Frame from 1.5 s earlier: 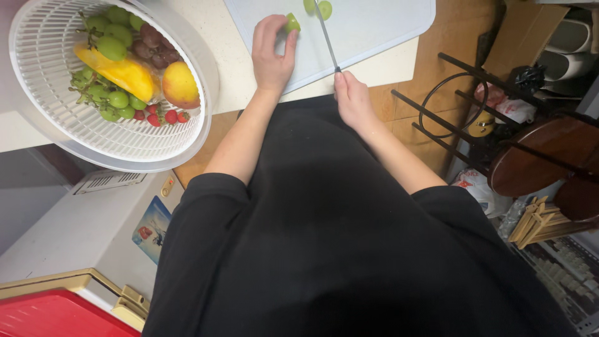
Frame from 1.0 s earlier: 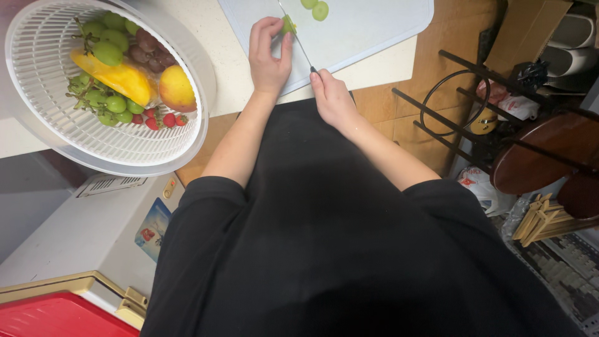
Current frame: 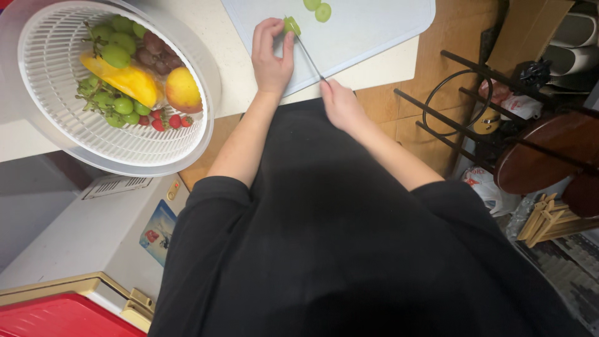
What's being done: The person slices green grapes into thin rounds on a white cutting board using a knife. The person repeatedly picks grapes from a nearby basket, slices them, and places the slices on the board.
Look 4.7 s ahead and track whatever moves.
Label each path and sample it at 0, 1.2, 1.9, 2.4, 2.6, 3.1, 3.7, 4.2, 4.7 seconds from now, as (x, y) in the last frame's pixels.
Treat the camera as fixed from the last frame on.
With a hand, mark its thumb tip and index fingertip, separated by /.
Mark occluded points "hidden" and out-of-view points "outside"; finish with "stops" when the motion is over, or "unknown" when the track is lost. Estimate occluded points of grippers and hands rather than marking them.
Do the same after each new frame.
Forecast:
small knife with black handle: (311, 58) (303, 48) (297, 43) (319, 53) (309, 47) (298, 43) (296, 42) (292, 38) (318, 47)
right hand: (321, 82)/(325, 89) (315, 77)/(319, 87) (310, 72)/(314, 80) (332, 83)/(335, 97) (323, 80)/(325, 95) (311, 71)/(315, 82) (309, 68)/(314, 78) (306, 65)/(309, 75) (332, 81)/(333, 96)

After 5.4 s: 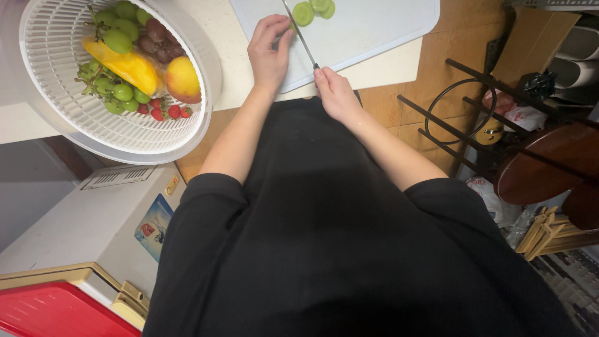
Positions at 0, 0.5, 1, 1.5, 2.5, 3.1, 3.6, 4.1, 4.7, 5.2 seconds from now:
small knife with black handle: (302, 39) (300, 39) (299, 37) (300, 41) (341, 50) (402, 17) (420, 13) (428, 12) (433, 1) outside
green grape: (293, 26) (291, 26) (291, 27) (291, 24) (282, 41) (333, 58) hidden hidden hidden hidden
small pile of green grape slices: (314, 8) (314, 8) (314, 8) (314, 8) (314, 8) (314, 8) (314, 8) (314, 8) (302, 27) (304, 30)
left hand: (291, 32)/(288, 24) (289, 31)/(286, 27) (288, 30)/(286, 27) (288, 30)/(285, 28) (276, 43)/(275, 35) (333, 64)/(328, 57) outside (272, 98)/(256, 65) (298, 48)/(289, 32) (312, 44)/(302, 24)
right hand: (317, 70)/(319, 87) (315, 70)/(318, 84) (312, 68)/(316, 81) (313, 71)/(316, 85) (362, 78)/(368, 88) (420, 51)/(416, 69) (439, 48)/(435, 67) (442, 50)/(435, 69) (446, 40)/(439, 60) (442, 37)/(435, 56)

